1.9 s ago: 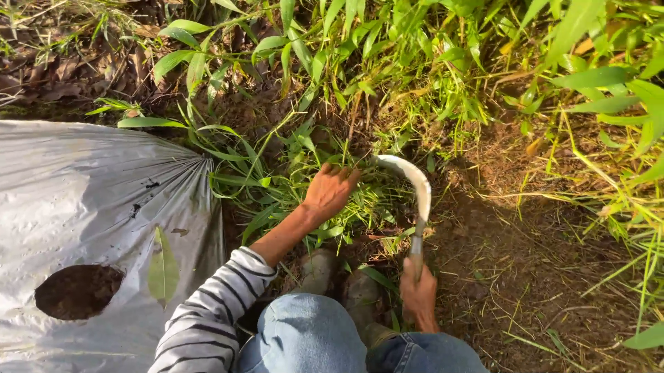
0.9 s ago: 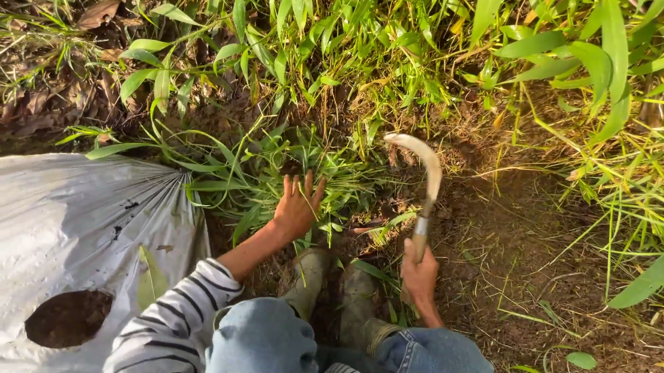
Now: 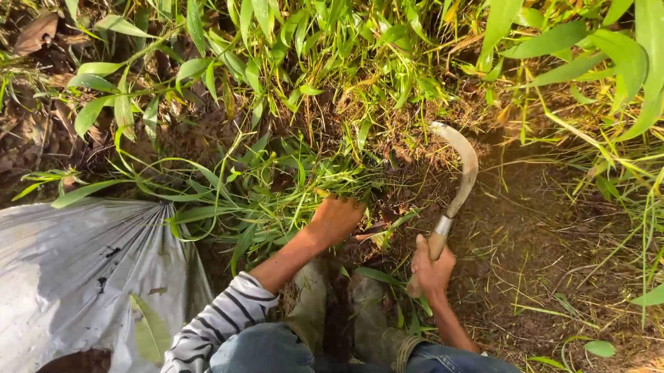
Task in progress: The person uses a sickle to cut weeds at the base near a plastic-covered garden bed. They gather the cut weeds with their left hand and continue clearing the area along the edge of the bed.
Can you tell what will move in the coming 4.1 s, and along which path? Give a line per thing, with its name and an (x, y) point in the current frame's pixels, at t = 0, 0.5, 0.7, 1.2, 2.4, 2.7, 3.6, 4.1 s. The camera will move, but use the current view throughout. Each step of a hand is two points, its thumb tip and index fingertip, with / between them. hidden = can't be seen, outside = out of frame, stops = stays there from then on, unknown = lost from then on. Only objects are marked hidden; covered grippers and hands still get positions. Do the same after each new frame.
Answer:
sickle with wooden handle: (450, 210) (455, 217) (454, 218) (438, 223) (400, 234) (444, 211) (440, 206) (428, 199)
left hand: (345, 218)/(355, 209) (398, 170)/(423, 153) (394, 156)/(406, 140) (370, 154)/(373, 155) (361, 185)/(368, 165) (360, 198)/(378, 181) (380, 155)/(388, 136) (362, 140)/(365, 136)
right hand: (420, 237)/(416, 248) (415, 244)/(410, 256) (417, 245)/(414, 256) (408, 251)/(404, 264) (390, 276)/(391, 284) (412, 246)/(409, 250) (405, 234)/(402, 239) (401, 227)/(395, 232)

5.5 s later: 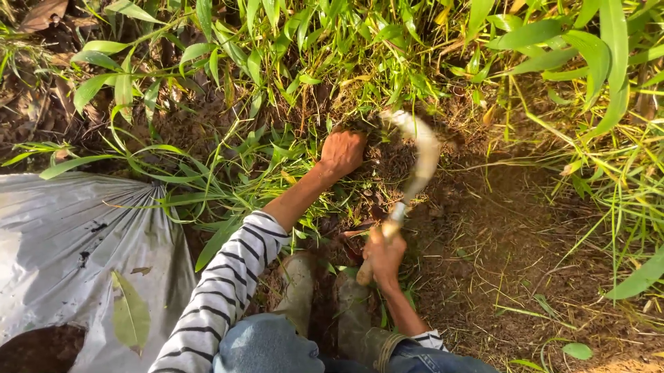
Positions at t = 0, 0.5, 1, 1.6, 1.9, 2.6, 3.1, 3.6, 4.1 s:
sickle with wooden handle: (407, 198) (470, 209) (433, 198) (431, 197) (411, 194) (366, 215) (388, 208) (407, 199) (440, 198)
left hand: (355, 144)/(355, 151) (354, 142)/(352, 153) (347, 150)/(347, 158) (325, 170)/(326, 178) (317, 168)/(320, 175) (307, 182)/(314, 179) (350, 180)/(343, 154) (333, 147)/(342, 135) (334, 148)/(336, 148)
right hand: (377, 229)/(375, 228) (406, 221)/(402, 223) (387, 226)/(384, 226) (385, 228)/(382, 230) (376, 234)/(373, 236) (362, 257)/(359, 260) (374, 252)/(374, 254) (381, 238)/(380, 240) (390, 230)/(385, 236)

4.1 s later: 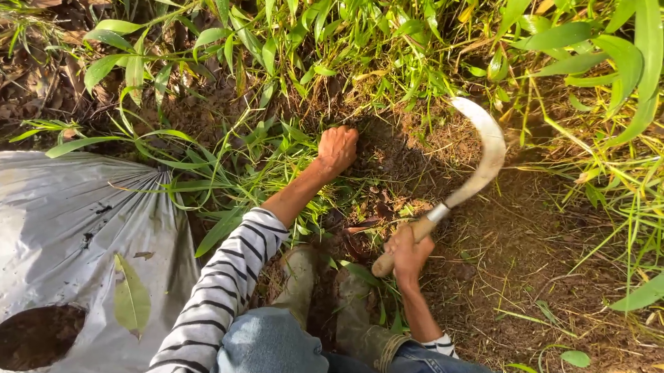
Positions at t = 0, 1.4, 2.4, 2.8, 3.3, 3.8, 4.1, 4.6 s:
sickle with wooden handle: (451, 201) (399, 204) (501, 161) (501, 156) (468, 156) (456, 161) (477, 160) (460, 187)
bunch of cut green weeds: (270, 173) (288, 175) (276, 165) stops
left hand: (345, 144)/(348, 144) (333, 197)/(335, 170) (424, 76)/(448, 49) (399, 73)/(415, 52) (391, 96)/(410, 78) (388, 88)/(393, 88) (378, 95)/(388, 81) (356, 93)/(368, 79)
right hand: (398, 230)/(393, 235) (383, 245)/(379, 246) (445, 196)/(440, 200) (461, 190)/(445, 205) (450, 191)/(433, 208) (439, 197)/(427, 213) (450, 198)/(437, 210) (437, 221)/(423, 236)

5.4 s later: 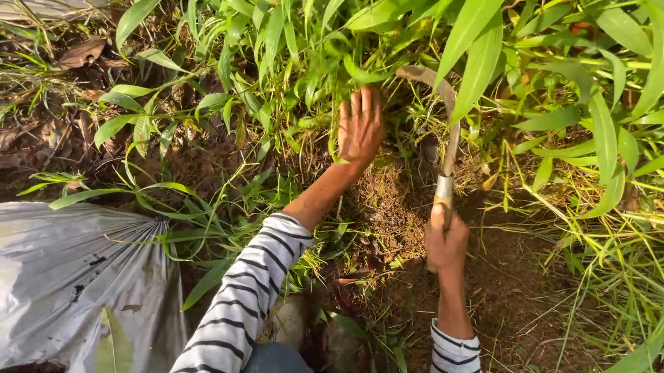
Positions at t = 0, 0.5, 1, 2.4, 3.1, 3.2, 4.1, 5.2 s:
sickle with wooden handle: (447, 173) (434, 178) (404, 162) (431, 180) (402, 198) (405, 199) (397, 169) (381, 229)
bunch of cut green weeds: (265, 212) (265, 212) (265, 212) (265, 212) (265, 212) (265, 212) (265, 212) (299, 244)
left hand: (376, 120)/(376, 95) (377, 117)/(380, 98) (382, 133)/(368, 133) (365, 185)/(378, 174) (358, 134)/(367, 124) (362, 135)/(375, 128) (355, 151)/(358, 145) (330, 200)/(333, 199)
right hand: (436, 214)/(427, 225) (423, 213)/(412, 223) (405, 195)/(394, 216) (414, 219)/(402, 227) (401, 222)/(390, 243) (402, 228)/(391, 247) (397, 201)/(398, 216) (381, 263)/(369, 288)

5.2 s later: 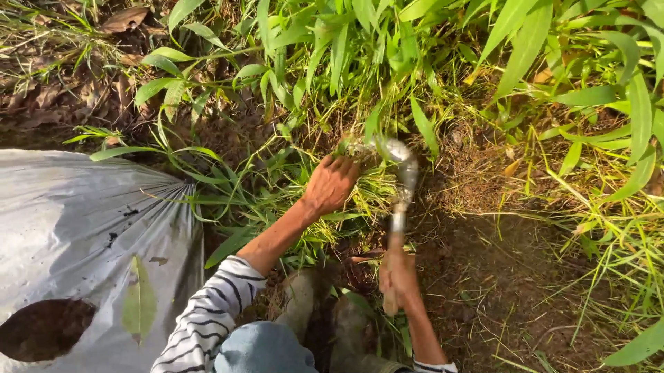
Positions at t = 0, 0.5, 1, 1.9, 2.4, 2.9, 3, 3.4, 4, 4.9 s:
sickle with wooden handle: (400, 209) (446, 204) (417, 208) (407, 237) (426, 217) (347, 228) (337, 240) (327, 245) (418, 227) (383, 195)
bunch of cut green weeds: (337, 197) (330, 212) (321, 232) (336, 179) (347, 163) (307, 222) (299, 225) (308, 227) (294, 210) (282, 215)
left hand: (351, 178)/(354, 178) (341, 191)/(347, 192) (330, 246)/(318, 238) (379, 188)/(342, 145) (345, 171)/(341, 164) (288, 203)/(304, 190) (272, 208)/(293, 193) (339, 215)/(351, 197) (277, 216)/(275, 209) (286, 220)/(295, 200)
right hand: (398, 242)/(384, 266) (427, 235)/(399, 244) (397, 246)/(386, 256) (393, 266)/(373, 288) (407, 251)/(393, 262) (359, 252)/(352, 277) (345, 272)/(347, 296) (338, 282)/(342, 305) (407, 259)/(390, 276) (361, 239)/(366, 250)

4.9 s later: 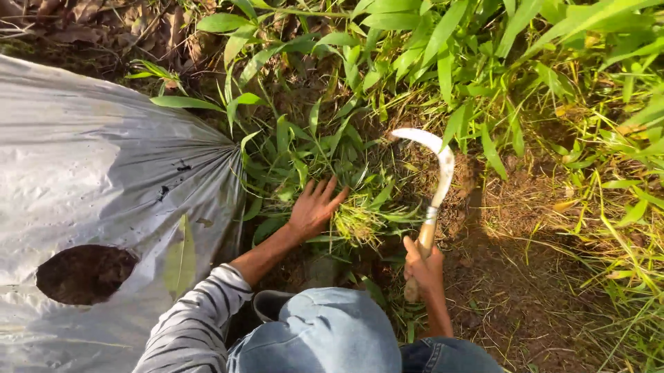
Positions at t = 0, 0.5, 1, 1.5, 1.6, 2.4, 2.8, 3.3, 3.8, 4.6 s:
sickle with wooden handle: (436, 203) (393, 224) (462, 208) (545, 188) (539, 189) (591, 96) (489, 124) (518, 274) (548, 99) (515, 148)
bunch of cut green weeds: (337, 202) (336, 185) (330, 177) (355, 199) stops
left hand: (331, 205)/(348, 188) (312, 178)/(344, 156) (320, 213)/(336, 164) (349, 187)/(380, 163) (361, 187)/(391, 159) (499, 156)/(507, 151) (475, 110)/(528, 62) (461, 96)/(519, 61) (473, 140)/(522, 112) (494, 96)/(523, 57)
right hand: (406, 240)/(406, 250) (387, 264)/(394, 270) (425, 246)/(428, 254) (472, 187)/(475, 193) (473, 188)/(476, 191) (546, 128)/(561, 132) (460, 161)/(460, 168) (464, 250)/(467, 255) (542, 131)/(509, 135) (478, 180)/(474, 180)

